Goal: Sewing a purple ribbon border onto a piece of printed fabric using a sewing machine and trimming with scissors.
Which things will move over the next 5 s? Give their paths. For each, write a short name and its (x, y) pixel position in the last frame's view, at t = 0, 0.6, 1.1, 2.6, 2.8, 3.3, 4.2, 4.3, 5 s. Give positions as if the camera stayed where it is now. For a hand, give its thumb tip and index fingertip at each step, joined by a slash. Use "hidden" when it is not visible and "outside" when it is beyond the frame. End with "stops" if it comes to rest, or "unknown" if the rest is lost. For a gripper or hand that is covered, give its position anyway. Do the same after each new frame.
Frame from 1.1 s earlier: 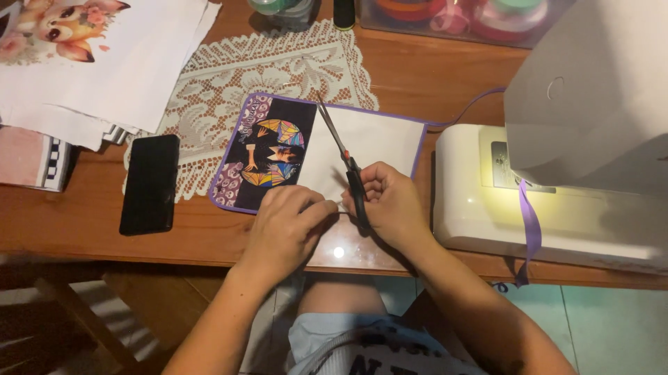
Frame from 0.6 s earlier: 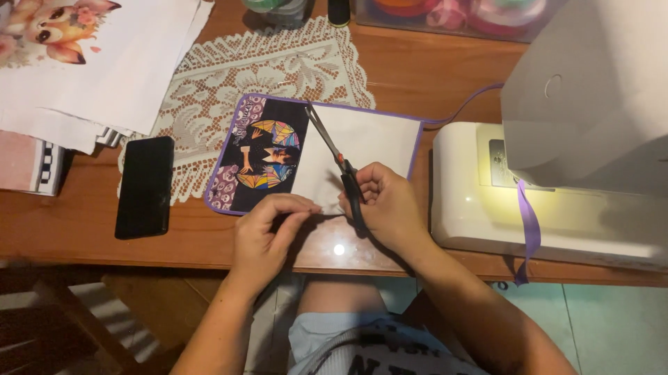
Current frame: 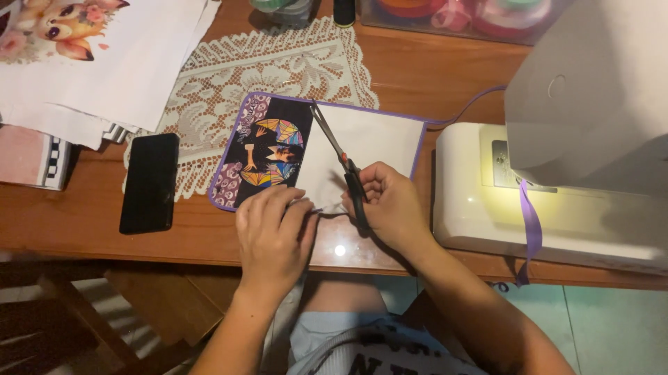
black-handled scissors: (348, 167) (345, 170) (363, 230) (352, 275) (348, 304) (264, 263) (126, 158) (136, 152) hidden
printed fabric with purple border: (318, 155) (318, 161) (317, 171) (317, 179) stops
small ribbon scrap: hidden (312, 257) (289, 253) hidden hidden hidden hidden hidden hidden
left hand: (314, 211)/(309, 205) (302, 269)/(308, 269) (297, 256)/(289, 245) (292, 309)/(282, 320) (258, 365)/(244, 330) (273, 266)/(282, 246) (143, 166)/(129, 167) (164, 155)/(139, 142) (524, 248)/(564, 196)
right hand: (342, 201)/(355, 189) (341, 202)/(353, 191) (363, 273)/(377, 251) (387, 296)/(400, 290) (375, 336)/(385, 319) (302, 299)/(304, 279) (526, 237)/(546, 231) (525, 220)/(548, 209) (525, 252)/(543, 235)

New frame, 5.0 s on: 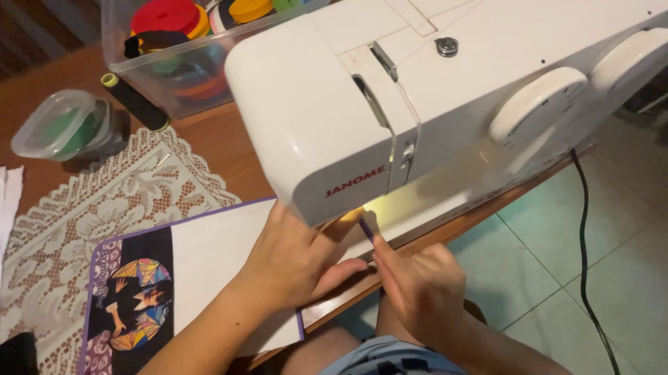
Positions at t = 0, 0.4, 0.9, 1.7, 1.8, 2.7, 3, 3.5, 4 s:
left hand: (364, 263)/(359, 210) (363, 263)/(362, 210) (364, 260)/(362, 206) (362, 267)/(359, 204) (361, 270)/(359, 204) (362, 270)/(360, 211) (358, 269)/(343, 223) (260, 200)/(259, 185) (270, 205)/(264, 192)
right hand: (381, 255)/(378, 239) (381, 254)/(381, 241) (379, 255)/(382, 245) (381, 251)/(375, 231) (380, 250)/(373, 229) (377, 245)/(367, 216) (377, 249)/(363, 216) (384, 243)/(364, 227) (369, 236)/(373, 229)

